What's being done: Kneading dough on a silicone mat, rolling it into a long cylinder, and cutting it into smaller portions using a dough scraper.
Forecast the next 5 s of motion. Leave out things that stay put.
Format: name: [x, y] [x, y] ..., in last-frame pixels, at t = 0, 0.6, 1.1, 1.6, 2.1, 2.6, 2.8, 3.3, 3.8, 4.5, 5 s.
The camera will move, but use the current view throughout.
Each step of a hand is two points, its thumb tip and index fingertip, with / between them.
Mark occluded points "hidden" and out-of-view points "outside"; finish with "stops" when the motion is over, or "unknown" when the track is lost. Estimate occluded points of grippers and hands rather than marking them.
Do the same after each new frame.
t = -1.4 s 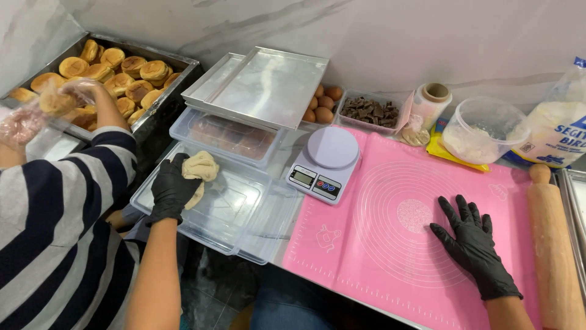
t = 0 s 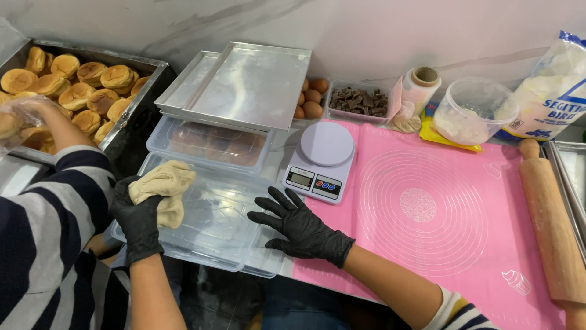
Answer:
lump of pale dough: [165, 190] [123, 200] [144, 222] [368, 197] [446, 214] [430, 209] [419, 210] [421, 212] [420, 211] [433, 191] [428, 199]
left hand: [165, 192]/[143, 177] [160, 188]/[137, 169] [185, 208]/[165, 185] [354, 190]/[336, 157] [431, 219]/[430, 188] [409, 179]/[405, 159] [407, 179]/[402, 159] [409, 185]/[410, 173] [411, 175]/[407, 171] [376, 157]/[393, 158] [426, 186]/[413, 164]
right hand: [263, 247]/[249, 215] [257, 247]/[244, 213] [259, 245]/[245, 211] [436, 185]/[431, 163] [465, 167]/[453, 155] [413, 167]/[411, 151] [396, 175]/[402, 158] [416, 182]/[412, 179] [422, 172]/[427, 192] [453, 178]/[456, 186] [480, 176]/[452, 161]

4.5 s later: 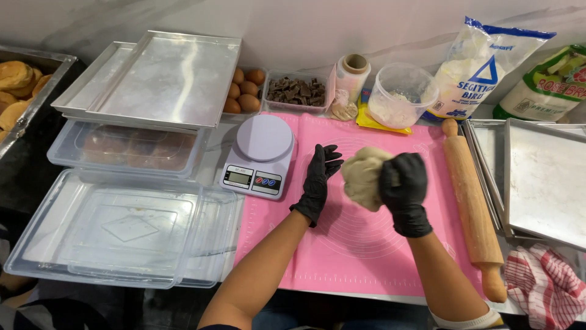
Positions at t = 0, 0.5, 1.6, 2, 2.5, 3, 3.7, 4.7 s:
lump of pale dough: [366, 178] [363, 187] [355, 195] [359, 178] [362, 179] [357, 183] [354, 186] [353, 180]
left hand: [317, 147]/[335, 147] [364, 172]/[352, 151] [352, 158]/[347, 167] [355, 162]/[352, 156] [355, 162]/[352, 143] [357, 181]/[353, 157] [344, 157]/[336, 166] [347, 158]/[350, 139]
right hand: [387, 162]/[390, 170] [405, 159]/[382, 146] [368, 165]/[366, 170] [374, 157]/[367, 159] [376, 147]/[377, 126] [361, 180]/[358, 153] [367, 160]/[365, 161] [337, 188]/[347, 155]

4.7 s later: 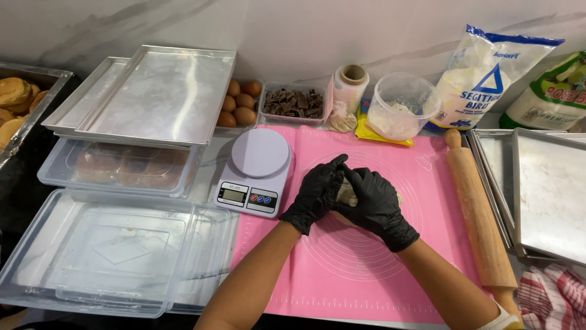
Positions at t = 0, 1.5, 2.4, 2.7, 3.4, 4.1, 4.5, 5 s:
lump of pale dough: [350, 197] [358, 192] [360, 189] [354, 205] [351, 215] [347, 199] [354, 205] [350, 213]
left hand: [343, 175]/[346, 155] [354, 224]/[352, 173] [352, 192]/[348, 153] [348, 171]/[344, 157] [353, 185]/[341, 192] [342, 177]/[326, 185] [353, 187]/[350, 164] [352, 186]/[340, 185]
right hand: [334, 205]/[343, 171] [346, 219]/[355, 173] [372, 206]/[361, 170] [353, 185]/[352, 166] [359, 188]/[365, 196] [356, 187]/[365, 196] [358, 185]/[352, 164] [350, 183]/[360, 193]

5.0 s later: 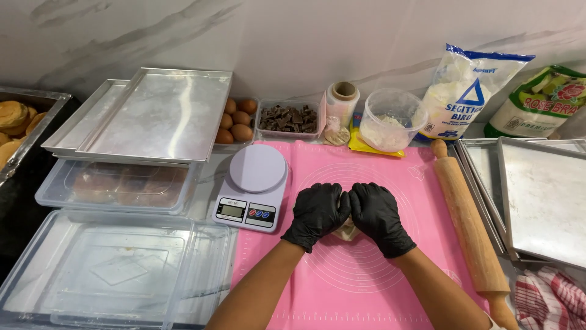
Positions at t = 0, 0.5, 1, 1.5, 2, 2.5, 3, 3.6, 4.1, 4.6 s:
lump of pale dough: [348, 223] [350, 219] [360, 212] [364, 212] [356, 218] [359, 217] [353, 212] [353, 212] [363, 210] [362, 207]
left hand: [349, 197]/[338, 195] [352, 199]/[336, 202] [352, 202]/[341, 202] [352, 212]/[350, 198] [358, 206]/[347, 197] [362, 205]/[345, 205] [353, 197]/[343, 190] [350, 196]/[338, 200] [356, 198]/[349, 185] [366, 224]/[369, 183]
right hand: [348, 194]/[358, 203] [357, 197]/[366, 205] [368, 196]/[375, 201] [376, 183]/[376, 163] [352, 196]/[357, 200] [359, 195]/[364, 198] [359, 192]/[365, 196] [360, 194]/[369, 202] [376, 182]/[373, 173] [377, 183]/[377, 189]

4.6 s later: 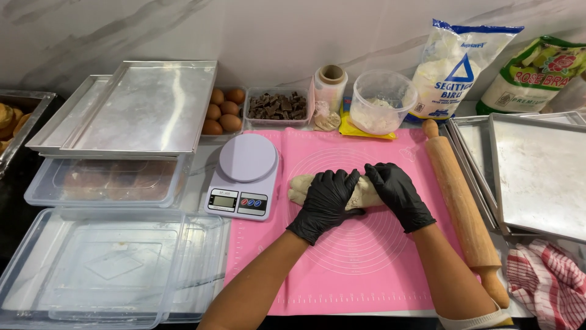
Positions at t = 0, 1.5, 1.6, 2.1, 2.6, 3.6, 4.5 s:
left hand: [357, 209]/[357, 169] [347, 191]/[332, 185] [347, 189]/[330, 185] [343, 180]/[326, 185] [331, 168]/[317, 176] [341, 205]/[332, 167] [321, 187]/[321, 157]
right hand: [365, 168]/[367, 174] [341, 178]/[345, 183] [340, 177]/[346, 184] [347, 171]/[357, 186] [366, 163]/[379, 176] [382, 164]/[381, 172] [398, 158]/[398, 151]

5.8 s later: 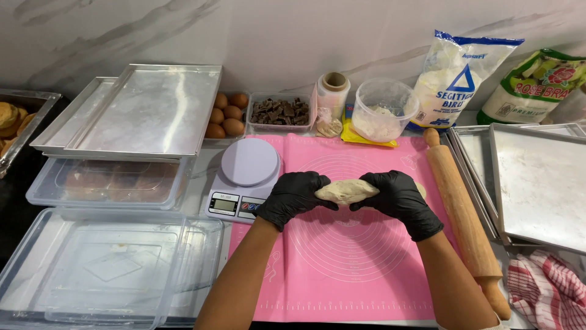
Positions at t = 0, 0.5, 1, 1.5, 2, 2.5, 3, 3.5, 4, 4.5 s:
lump of pale dough: [348, 192] [348, 197] [358, 195] [357, 195] [358, 196] [362, 196] [365, 196] [362, 197] stops
left hand: [338, 203]/[330, 188] [337, 217]/[331, 182] [360, 221]/[361, 177] [343, 210]/[353, 179] [351, 220]/[352, 173] [338, 192]/[322, 181] [331, 184]/[309, 188] [319, 176]/[306, 186] [308, 168]/[300, 170] [340, 216]/[345, 176]
right hand: [356, 208]/[359, 185] [348, 221]/[347, 168] [370, 225]/[365, 171] [383, 211]/[385, 184] [382, 220]/[377, 181] [398, 167]/[397, 176] [408, 163]/[407, 181] [418, 164]/[418, 185] [432, 156]/[416, 165] [395, 219]/[388, 174]

